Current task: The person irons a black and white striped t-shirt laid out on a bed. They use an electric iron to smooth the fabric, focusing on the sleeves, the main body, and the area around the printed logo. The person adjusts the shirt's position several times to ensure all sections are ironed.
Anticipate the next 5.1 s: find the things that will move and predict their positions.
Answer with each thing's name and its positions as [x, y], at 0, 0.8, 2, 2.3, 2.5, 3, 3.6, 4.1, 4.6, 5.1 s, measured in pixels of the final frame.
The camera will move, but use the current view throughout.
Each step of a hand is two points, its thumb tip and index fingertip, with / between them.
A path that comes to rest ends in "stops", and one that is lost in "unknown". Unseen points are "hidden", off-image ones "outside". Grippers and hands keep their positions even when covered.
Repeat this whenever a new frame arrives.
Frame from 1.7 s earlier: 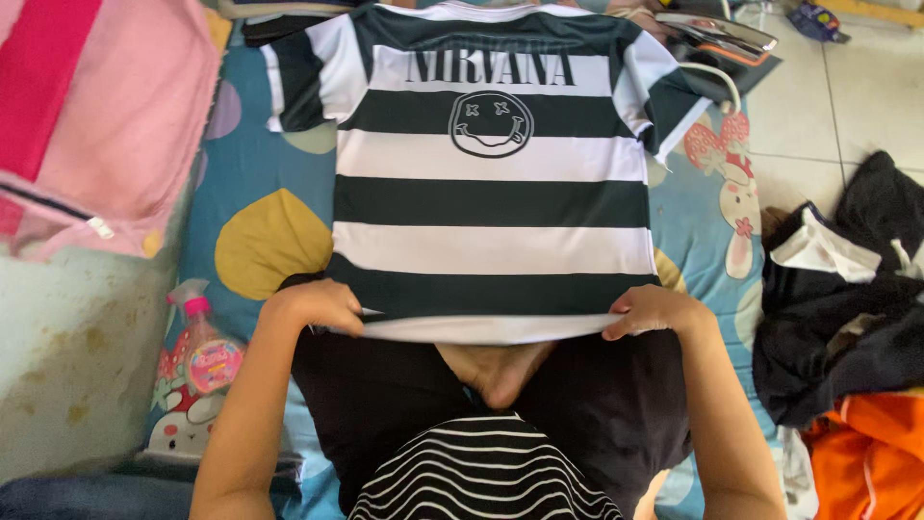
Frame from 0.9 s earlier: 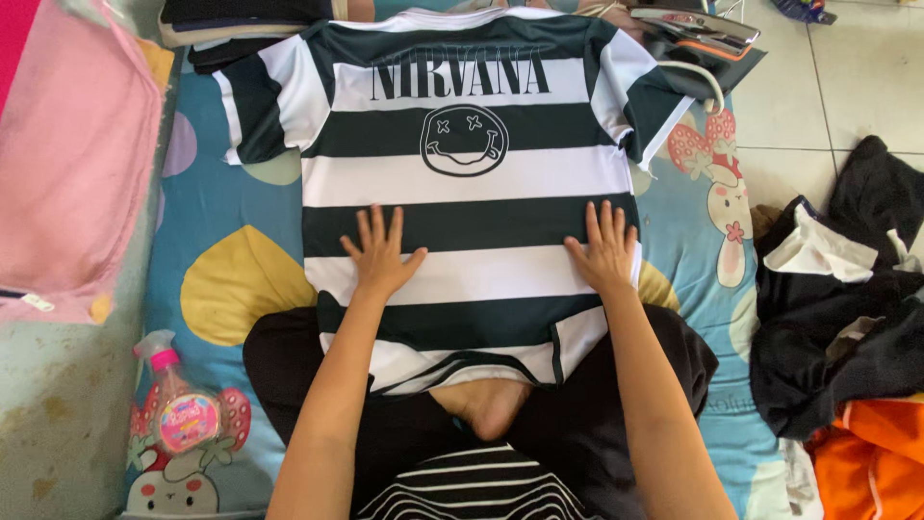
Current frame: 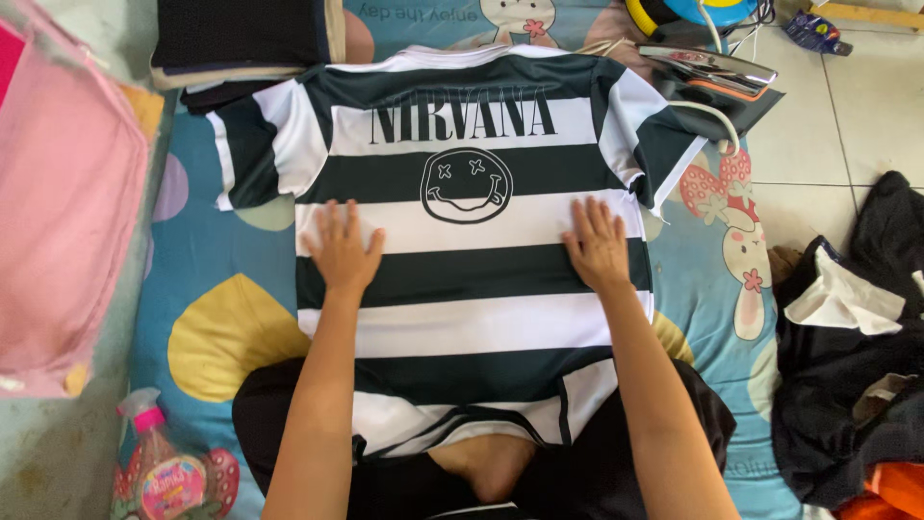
electric iron: [710, 79] [710, 79] [760, 85] [784, 148] [789, 197] [687, 234] [536, 222] [526, 166] [576, 225] [585, 152]
left hand: [380, 233]/[350, 204] [530, 213]/[519, 173] [536, 218]/[524, 182] [536, 219]/[526, 182] [537, 219]/[526, 183] [533, 218]/[521, 181] [473, 196]/[467, 162] [465, 218]/[449, 184] stops
right hand: [565, 233]/[577, 200] [671, 210]/[668, 193] [709, 134]/[729, 109] [761, 149]/[789, 144] [777, 182]/[806, 190] [688, 233]/[686, 239] [536, 228]/[541, 226] [528, 149]/[546, 145] [579, 216]/[595, 224] [584, 135]/[603, 144]

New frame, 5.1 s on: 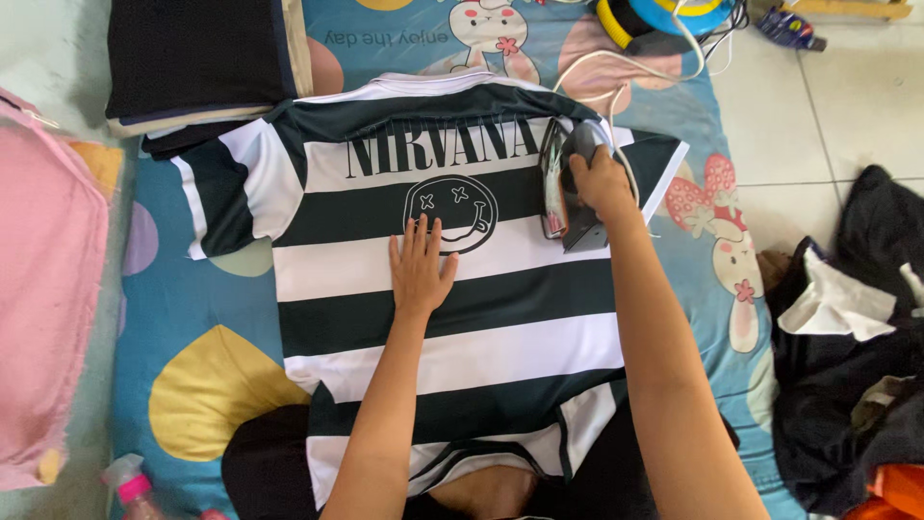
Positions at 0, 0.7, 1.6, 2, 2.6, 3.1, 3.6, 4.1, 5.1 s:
electric iron: [575, 182] [603, 252] [654, 290] [568, 181] [572, 257] [599, 265] [634, 243] [634, 238] [601, 215]
right hand: [572, 158]/[591, 164] [609, 240]/[635, 225] [653, 278]/[690, 276] [569, 182]/[596, 166] [568, 277]/[583, 243] [589, 274]/[631, 264] [626, 234]/[666, 236] [630, 213]/[667, 229] [591, 190]/[630, 200]

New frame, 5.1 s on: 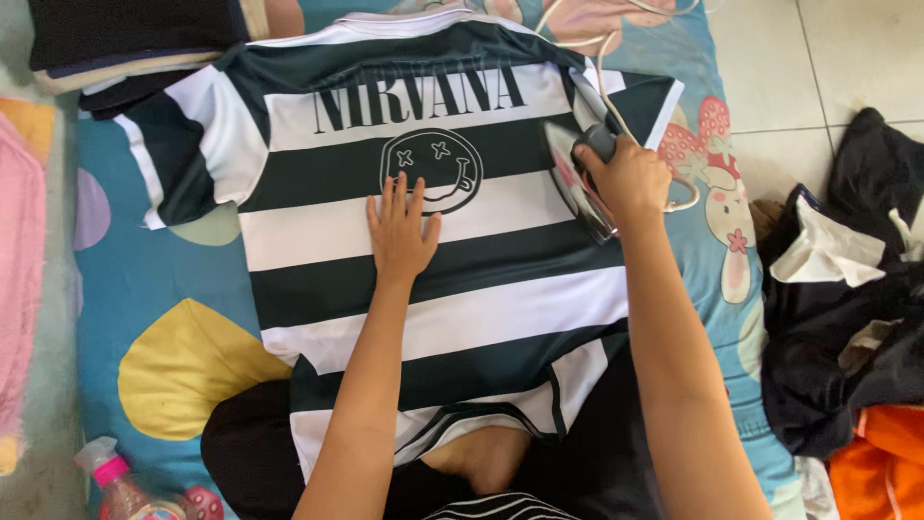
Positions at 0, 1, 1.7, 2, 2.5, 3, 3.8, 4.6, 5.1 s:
electric iron: [586, 176] [539, 161] [510, 157] [512, 168] [504, 191] [484, 226] [444, 184] [427, 170] [396, 207]
left hand: [436, 216]/[419, 179] [435, 215]/[417, 180] [433, 217]/[417, 181] [415, 219]/[405, 185] [356, 272]/[326, 233] [350, 264]/[324, 231] [352, 244]/[315, 209] [356, 240]/[314, 207] [348, 237]/[305, 206]
right hand: [576, 149]/[616, 159] [524, 142]/[563, 134] [493, 141]/[532, 133] [491, 161]/[528, 143] [479, 179]/[521, 168] [469, 233]/[495, 202] [431, 187]/[466, 156] [412, 169]/[447, 141] [389, 216]/[416, 179]

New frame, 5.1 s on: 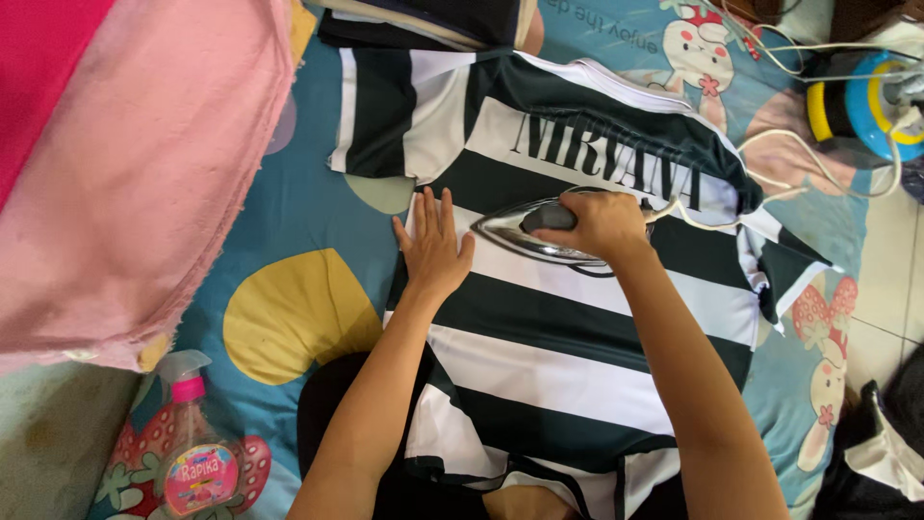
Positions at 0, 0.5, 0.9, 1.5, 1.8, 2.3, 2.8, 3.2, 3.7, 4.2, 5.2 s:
electric iron: [541, 231] [541, 187] [541, 167] [535, 158] [537, 154] [616, 209] [579, 279] [555, 227] [530, 193] [523, 173] [510, 277]
right hand: [535, 237]/[569, 215] [525, 176]/[561, 170] [526, 147]/[567, 147] [521, 142]/[560, 137] [524, 129]/[563, 137] [604, 184]/[648, 194] [573, 288]/[609, 276] [564, 207]/[586, 203] [533, 165]/[555, 168] [524, 140]/[549, 140] [513, 258]/[536, 251]

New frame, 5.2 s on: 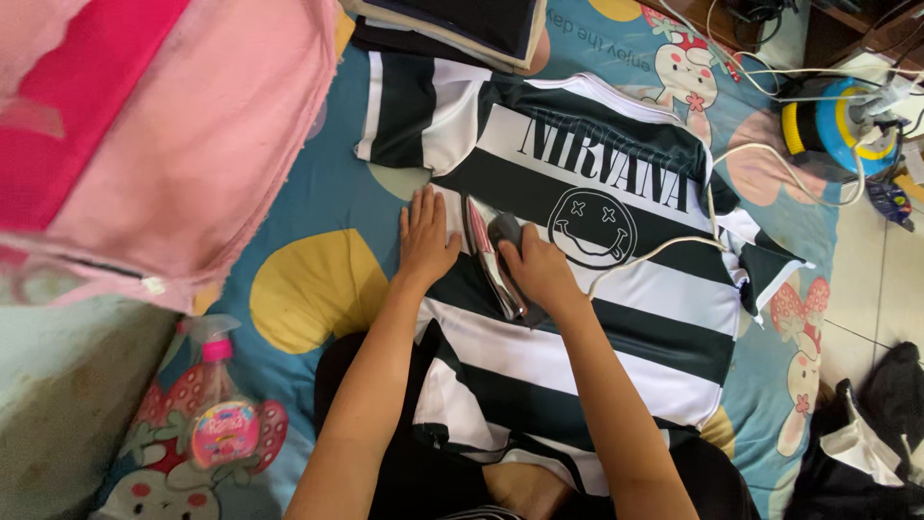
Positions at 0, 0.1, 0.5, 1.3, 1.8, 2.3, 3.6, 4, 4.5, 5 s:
electric iron: [501, 261] [501, 266] [501, 239] [460, 254] [445, 231] [456, 291] [462, 296] [485, 265] [460, 286] [456, 220]
left hand: [456, 236]/[436, 194] [448, 239]/[432, 202] [432, 274]/[427, 247] [392, 262]/[386, 248] [393, 264]/[388, 253] [387, 263]/[381, 248] [371, 254]/[352, 227] [372, 252]/[354, 224] [366, 248]/[350, 222] [399, 260]/[368, 222]
right hand: [504, 243]/[525, 239] [505, 246]/[525, 241] [497, 211]/[521, 208] [461, 243]/[484, 233] [441, 216]/[466, 206] [456, 286]/[478, 270] [456, 305]/[484, 285] [475, 262]/[506, 249] [457, 296]/[482, 274] [442, 208]/[477, 202]

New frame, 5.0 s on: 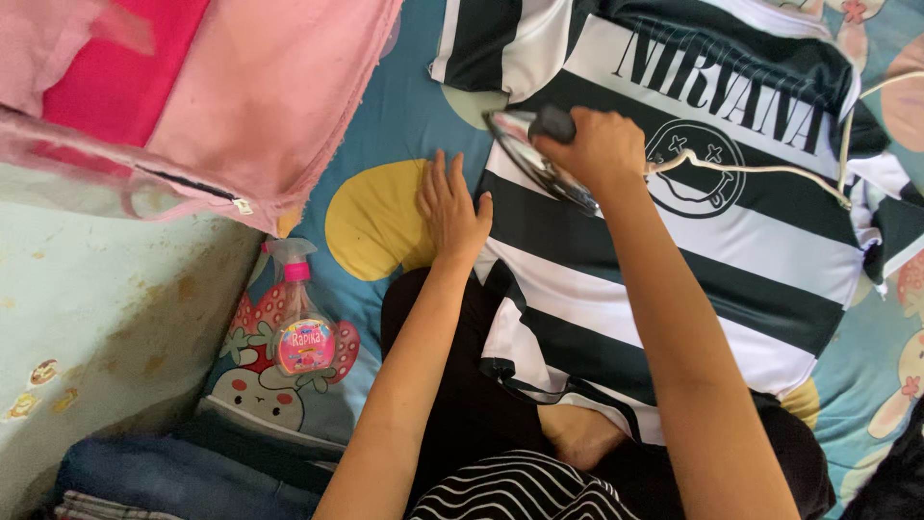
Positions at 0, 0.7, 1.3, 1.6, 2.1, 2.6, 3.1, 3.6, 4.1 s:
electric iron: [549, 155] [591, 192] [666, 191] [654, 208] [649, 235] [658, 279] [696, 231] [751, 291] [696, 255]
left hand: [485, 196]/[457, 155] [473, 200]/[461, 159] [479, 202]/[480, 164] [504, 212]/[511, 177] [507, 220]/[510, 183] [506, 226]/[507, 192] [573, 230]/[577, 190] [583, 236]/[587, 198] [571, 235]/[573, 199]
right hand: [535, 140]/[574, 135] [577, 188]/[615, 179] [656, 193]/[693, 184] [647, 204]/[681, 194] [638, 231]/[672, 231] [646, 285]/[676, 272] [688, 232]/[722, 222] [736, 290]/[769, 289] [689, 251]/[716, 251]

